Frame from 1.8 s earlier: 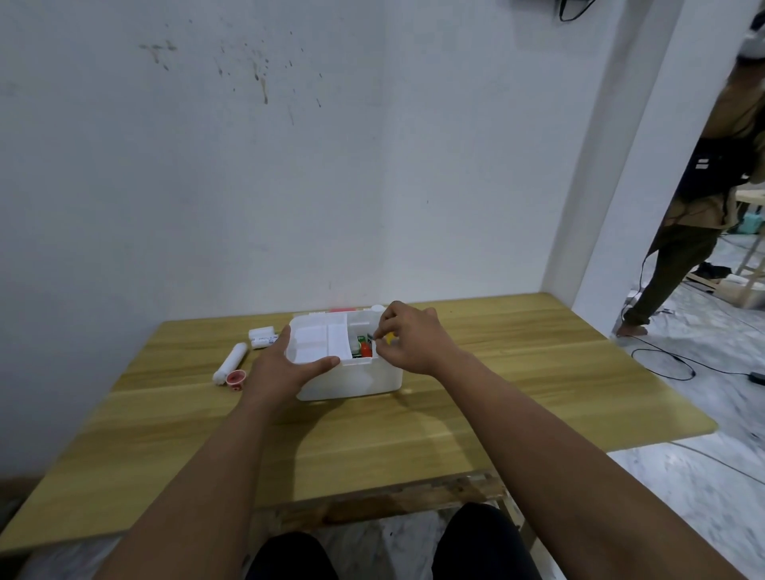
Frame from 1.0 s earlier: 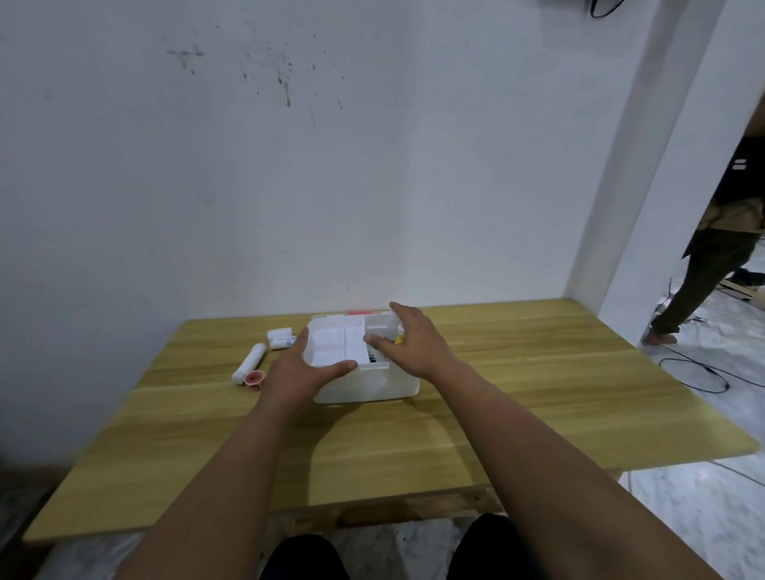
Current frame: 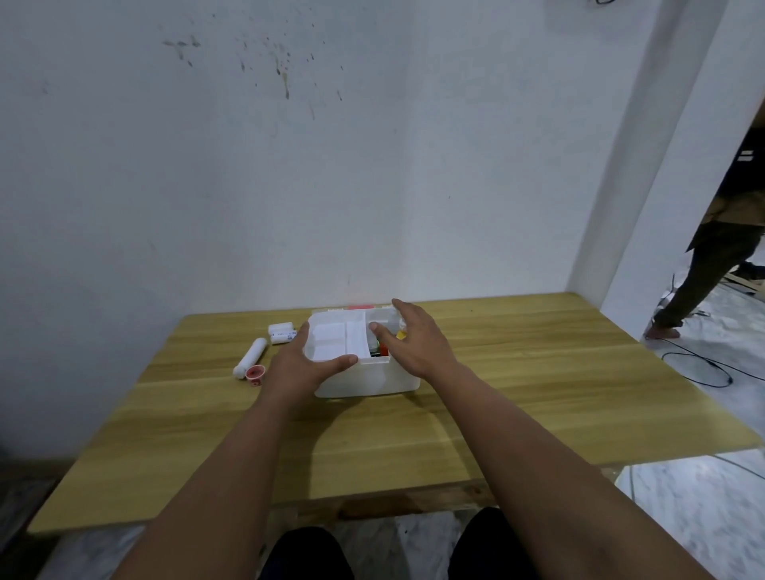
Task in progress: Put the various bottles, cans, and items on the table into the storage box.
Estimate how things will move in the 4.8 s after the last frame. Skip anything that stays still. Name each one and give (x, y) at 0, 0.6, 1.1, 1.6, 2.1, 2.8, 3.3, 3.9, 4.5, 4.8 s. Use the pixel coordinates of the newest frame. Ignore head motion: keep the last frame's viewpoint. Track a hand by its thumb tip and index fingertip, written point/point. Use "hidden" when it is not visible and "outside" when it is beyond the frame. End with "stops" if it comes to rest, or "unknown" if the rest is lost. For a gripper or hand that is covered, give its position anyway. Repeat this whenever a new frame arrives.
bundle of small white gauze rolls: (282, 332) (282, 332) (289, 332) (292, 334) (308, 293) (329, 325) stops
long white bandage roll: (250, 356) (250, 356) (250, 356) (250, 356) (250, 356) (250, 356) (250, 356) (256, 345) (353, 310) (357, 340)
left hand: (355, 356)/(306, 320) (261, 340)/(254, 328) (283, 343)/(291, 330) (297, 332)/(292, 334) (315, 306)/(308, 289) (334, 325)/(336, 321) (247, 339)/(243, 329) (253, 356)/(247, 345) (355, 313)/(343, 308) (362, 326)/(349, 324)

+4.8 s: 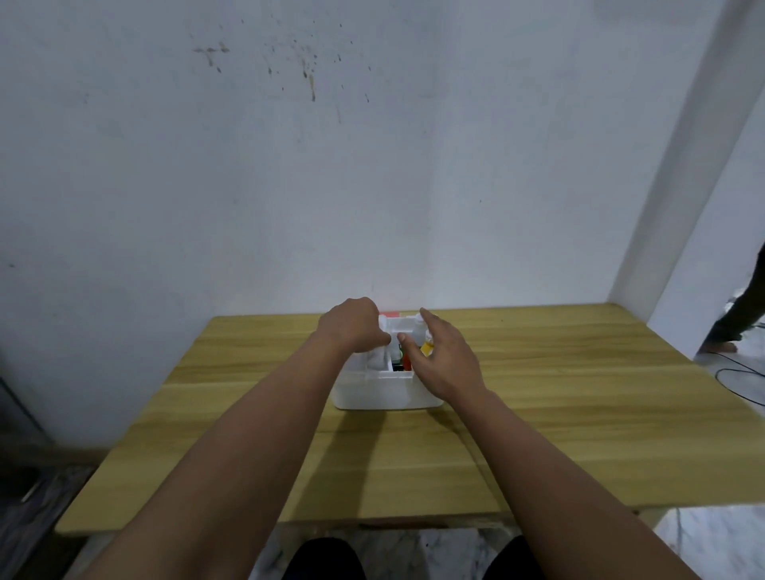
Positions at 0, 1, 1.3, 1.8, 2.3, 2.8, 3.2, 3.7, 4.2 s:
left hand: (384, 336)/(371, 334) (308, 381)/(297, 363) (311, 382)/(306, 372) (311, 372)/(306, 370) (310, 340)/(311, 341) (301, 376)/(301, 364) (291, 375)/(289, 364) (300, 385)/(296, 373) (303, 382)/(292, 385)

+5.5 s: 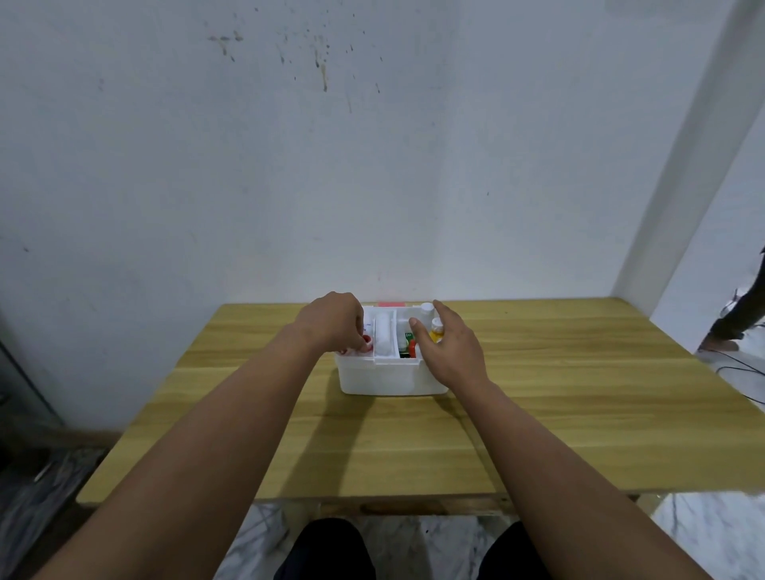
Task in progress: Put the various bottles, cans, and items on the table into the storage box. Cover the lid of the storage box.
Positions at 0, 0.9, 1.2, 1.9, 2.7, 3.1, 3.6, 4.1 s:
clear box lid with red handle and latch: (390, 304) (390, 304) (390, 304) (390, 304) (390, 291) (392, 267) (395, 301) (396, 325)
left hand: (367, 349)/(357, 340) (353, 350)/(347, 336) (348, 343)/(341, 336) (346, 314)/(333, 316) (350, 280)/(348, 307) (353, 243)/(333, 255) (354, 286)/(335, 288) (364, 331)/(343, 305)
right hand: (416, 319)/(438, 298) (416, 320)/(438, 298) (416, 320)/(438, 298) (430, 298)/(442, 296) (443, 279)/(437, 304) (444, 243)/(441, 279) (439, 287)/(446, 303) (426, 323)/(438, 322)

